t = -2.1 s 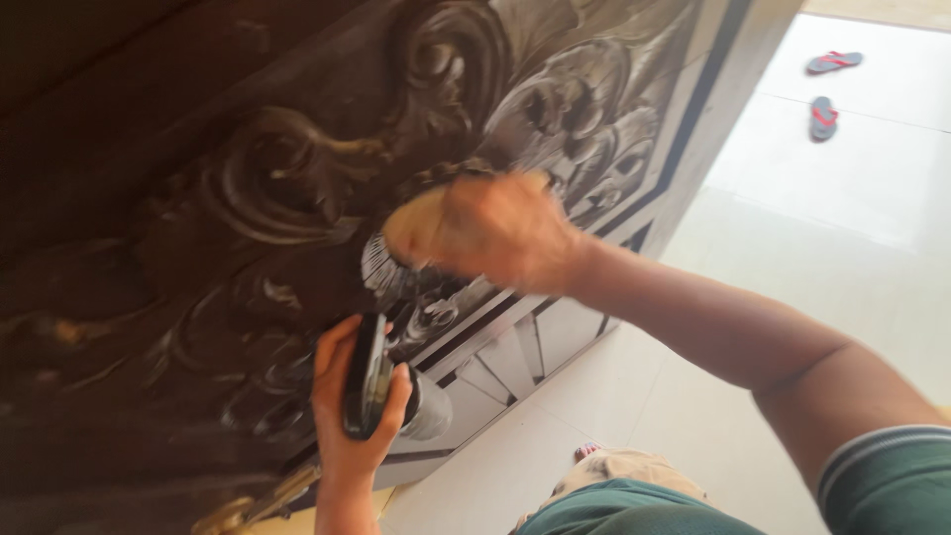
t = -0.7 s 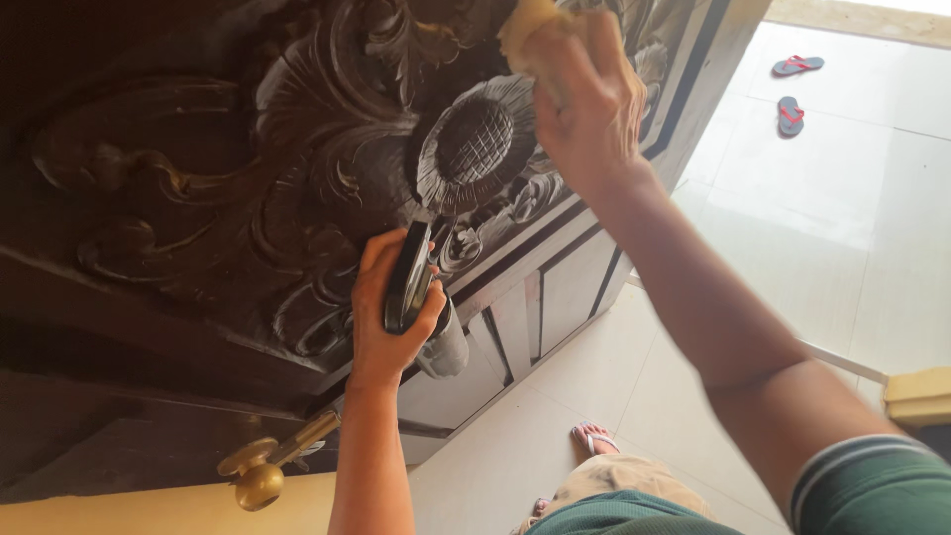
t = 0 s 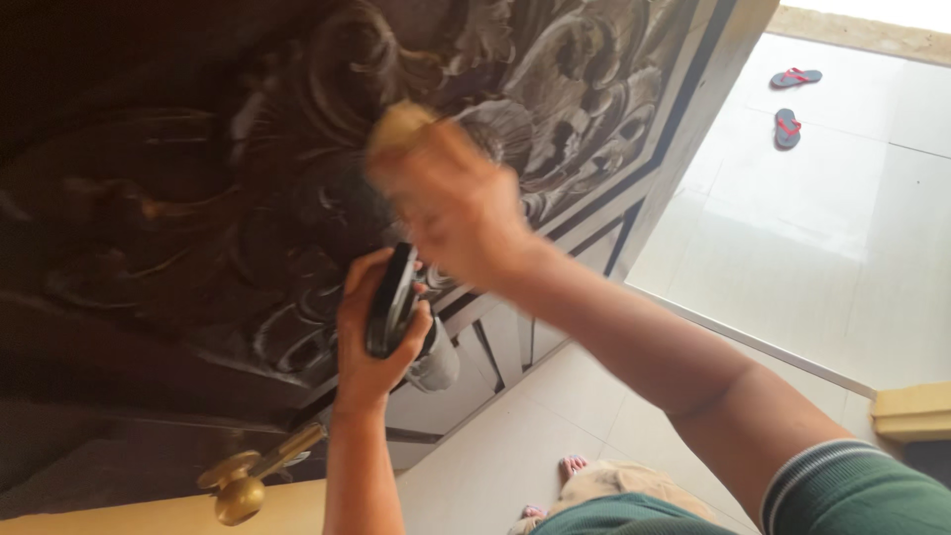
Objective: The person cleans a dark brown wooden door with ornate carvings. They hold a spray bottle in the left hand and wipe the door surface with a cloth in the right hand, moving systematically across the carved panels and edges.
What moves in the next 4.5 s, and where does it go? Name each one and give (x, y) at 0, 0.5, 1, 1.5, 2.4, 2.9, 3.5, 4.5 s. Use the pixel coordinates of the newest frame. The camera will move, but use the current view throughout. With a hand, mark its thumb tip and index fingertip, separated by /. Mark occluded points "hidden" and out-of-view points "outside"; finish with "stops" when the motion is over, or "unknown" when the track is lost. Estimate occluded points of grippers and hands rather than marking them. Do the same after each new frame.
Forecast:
black spray bottle: (413, 327) (430, 346) (466, 284) (476, 296) (429, 328) (431, 328) (443, 325) (450, 325)
tan cleaning cloth: (401, 137) (633, 51) (549, 142) (546, 231) (541, 186) (588, 172) (591, 182) (570, 240)
left hand: (420, 305)/(415, 262) (446, 320)/(443, 269) (481, 255)/(479, 203) (489, 257)/(494, 203) (440, 293)/(450, 241) (446, 296)/(451, 238) (450, 300)/(462, 247) (461, 304)/(470, 251)
right hand: (430, 210)/(395, 172) (628, 60)/outside (563, 165)/(562, 131) (555, 247)/(548, 221) (558, 220)/(553, 196) (593, 179)/(586, 180) (602, 194)/(604, 183) (572, 256)/(575, 229)

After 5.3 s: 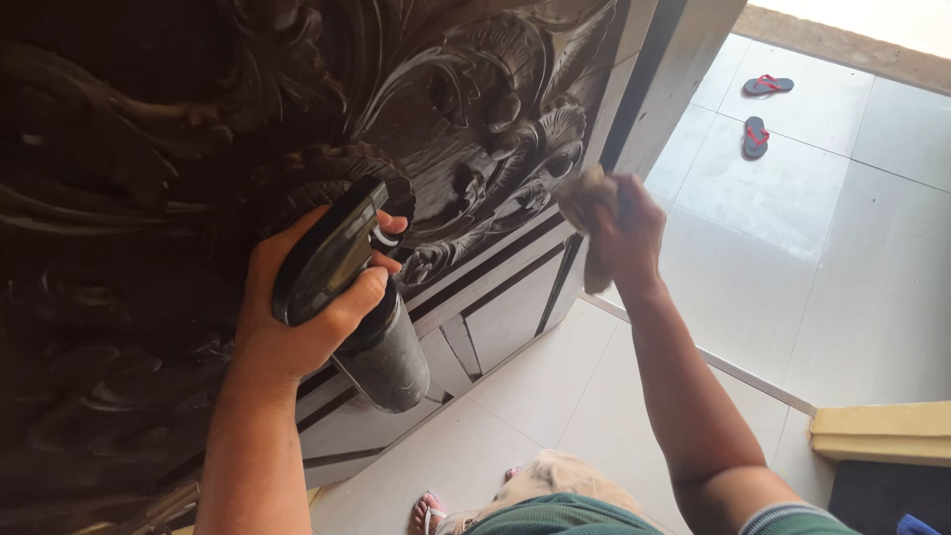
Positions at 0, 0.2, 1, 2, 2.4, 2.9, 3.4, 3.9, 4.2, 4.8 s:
black spray bottle: (361, 300) (360, 301) (351, 308) (352, 317) (348, 322) (359, 315) (371, 313) (375, 312) (373, 319) (370, 305)
tan cleaning cloth: (588, 205) (547, 191) (597, 89) outside outside outside outside outside (225, 43) (641, 6)
left hand: (374, 276)/(388, 218) (371, 274)/(390, 219) (363, 283)/(377, 226) (365, 290)/(379, 233) (362, 288)/(373, 232) (384, 282)/(397, 220) (394, 279)/(409, 224) (400, 280)/(412, 222) (396, 281)/(407, 221) (393, 275)/(408, 213)
right hand: (590, 195)/(599, 174) (555, 184)/(561, 160) (595, 94)/(614, 68) (582, 31)/outside (579, 22)/outside outside outside outside (325, 90)/(280, 54) (663, 6)/outside

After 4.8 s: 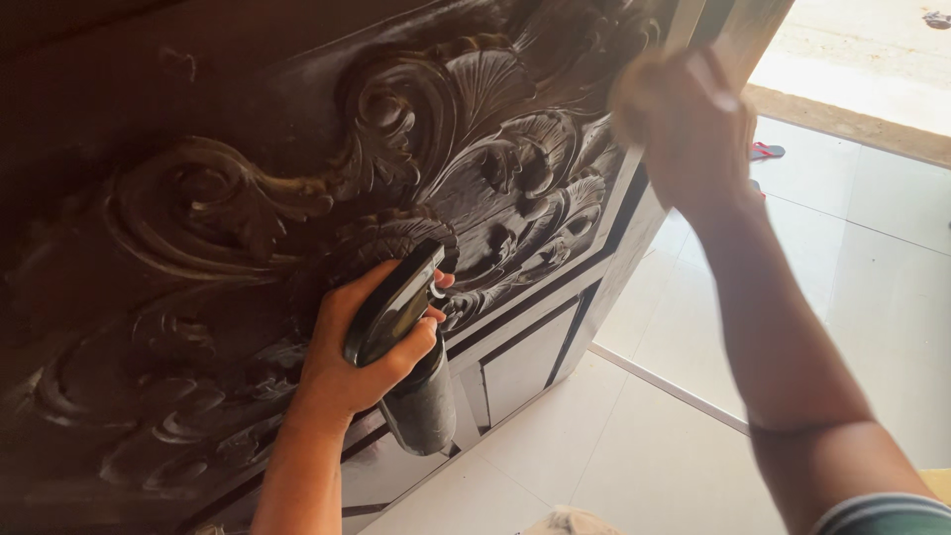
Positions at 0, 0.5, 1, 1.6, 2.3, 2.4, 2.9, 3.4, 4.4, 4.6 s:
black spray bottle: (406, 351) (411, 336) (426, 348) (396, 360) (392, 360) (395, 359) (395, 356) (394, 358) (340, 386) (336, 387)
tan cleaning cloth: (639, 101) (597, 116) (498, 201) (408, 115) (416, 143) (471, 136) (459, 119) (485, 148) (461, 205) (477, 253)
left hand: (427, 325)/(441, 269) (431, 308)/(445, 269) (448, 323)/(460, 285) (420, 335)/(424, 292) (419, 335)/(422, 291) (424, 335)/(427, 290) (423, 329)/(426, 286) (419, 332)/(424, 288) (354, 356)/(355, 314) (350, 359)/(352, 316)
right hand: (657, 102)/(650, 80) (592, 132)/(618, 102) (500, 210)/(503, 176) (420, 145)/(399, 121) (447, 163)/(420, 142) (491, 141)/(449, 127) (449, 98)/(433, 100) (501, 163)/(483, 150) (478, 226)/(468, 199) (477, 264)/(469, 239)

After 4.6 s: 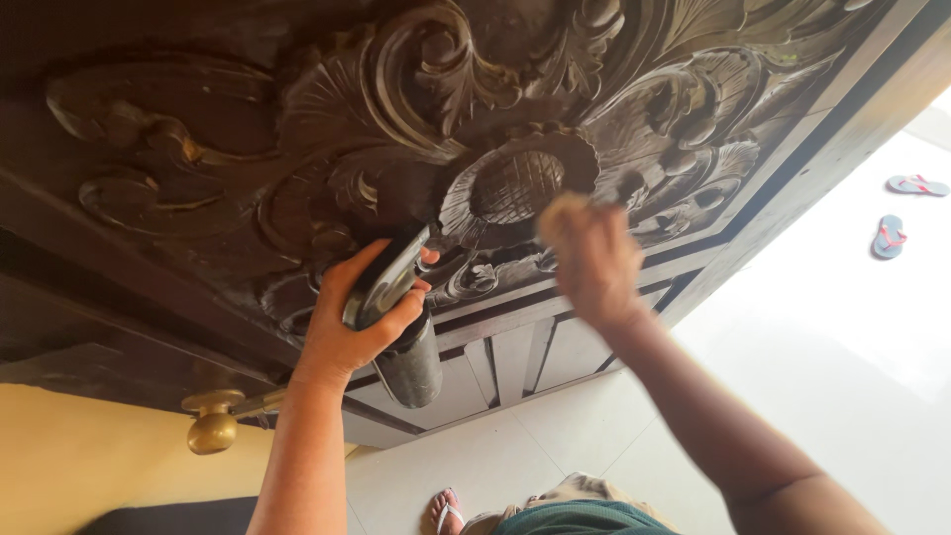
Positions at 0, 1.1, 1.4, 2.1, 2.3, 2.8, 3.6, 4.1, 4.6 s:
black spray bottle: (398, 320) (311, 328) (256, 342) (227, 357) (211, 383) (163, 451) (192, 340) (199, 334) (188, 335)
tan cleaning cloth: (565, 220) (392, 28) (222, 104) (65, 103) (29, 172) (253, 287) (432, 290) (379, 301) (380, 303)
left hand: (417, 296)/(427, 255) (337, 309)/(347, 249) (277, 323)/(292, 270) (257, 335)/(273, 289) (234, 372)/(255, 309) (192, 453)/(233, 388) (210, 314)/(228, 255) (211, 310)/(227, 255) (203, 311)/(216, 251)
right hand: (561, 232)/(561, 204) (410, 60)/(400, 8) (240, 103)/(188, 89) (126, 139)/(75, 113) (64, 167)/outside (267, 295)/(226, 276) (447, 301)/(424, 297) (384, 312)/(366, 289) (387, 315)/(365, 299)

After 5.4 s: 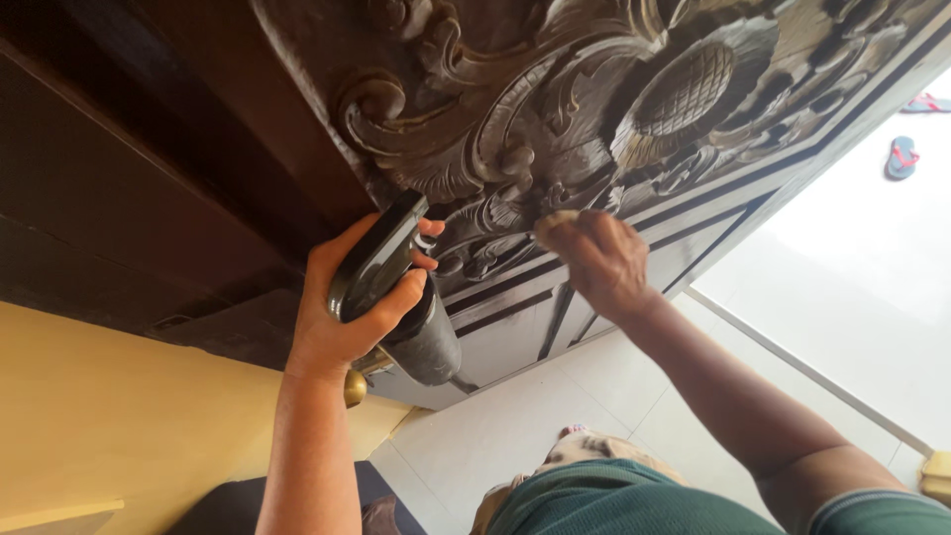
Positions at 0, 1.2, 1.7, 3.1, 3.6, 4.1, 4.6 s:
black spray bottle: (401, 294) (396, 298) (433, 314) (421, 383) (403, 435) (384, 462) (416, 444)
tan cleaning cloth: (557, 229) (605, 94) (589, 192) (443, 284) (251, 190) (427, 315) (548, 285)
left hand: (413, 277)/(423, 225) (411, 274)/(415, 224) (453, 294)/(455, 247) (437, 371)/(439, 326) (419, 423)/(420, 374) (400, 451)/(403, 406) (433, 431)/(436, 391)
right hand: (568, 239)/(554, 233) (597, 112)/(610, 82) (575, 214)/(588, 186) (461, 307)/(426, 284) (276, 224)/(226, 217) (410, 359)/(377, 344) (550, 300)/(510, 308)

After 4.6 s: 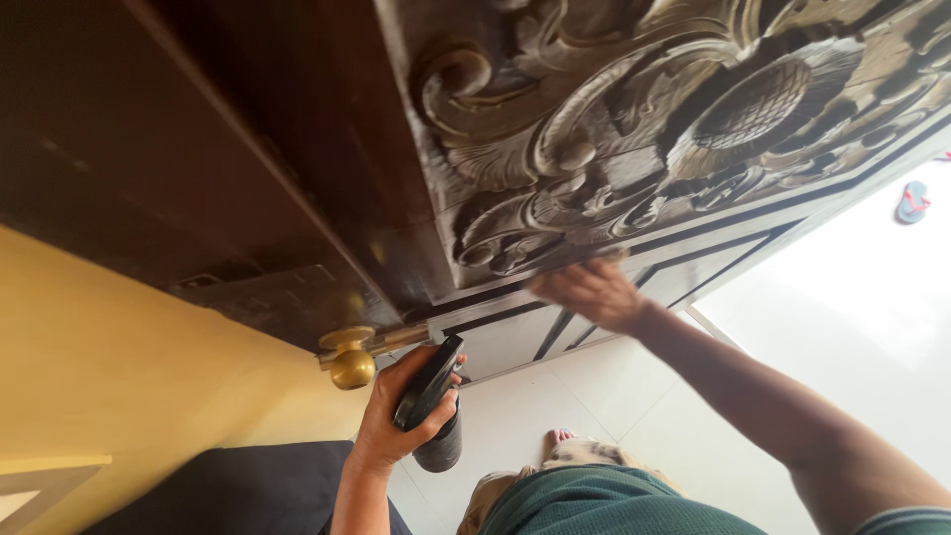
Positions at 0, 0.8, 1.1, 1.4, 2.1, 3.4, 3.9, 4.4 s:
black spray bottle: (432, 407) (408, 442) (413, 439) (437, 425) (552, 404) (678, 381) (691, 390) (705, 390)
tan cleaning cloth: (572, 272) (446, 312) (520, 292) (660, 246) (570, 279) (934, 189) outside outside
left hand: (452, 396)/(459, 357) (422, 429)/(416, 390) (428, 427)/(423, 386) (452, 415)/(452, 377) (571, 400)/(572, 364) (690, 374)/(692, 339) (704, 388)/(702, 349) (719, 387)/(719, 352)
right hand: (571, 288)/(531, 289) (428, 342)/(407, 330) (528, 307)/(487, 302) (668, 268)/(636, 262) (547, 308)/(540, 301) (949, 187)/outside unknown

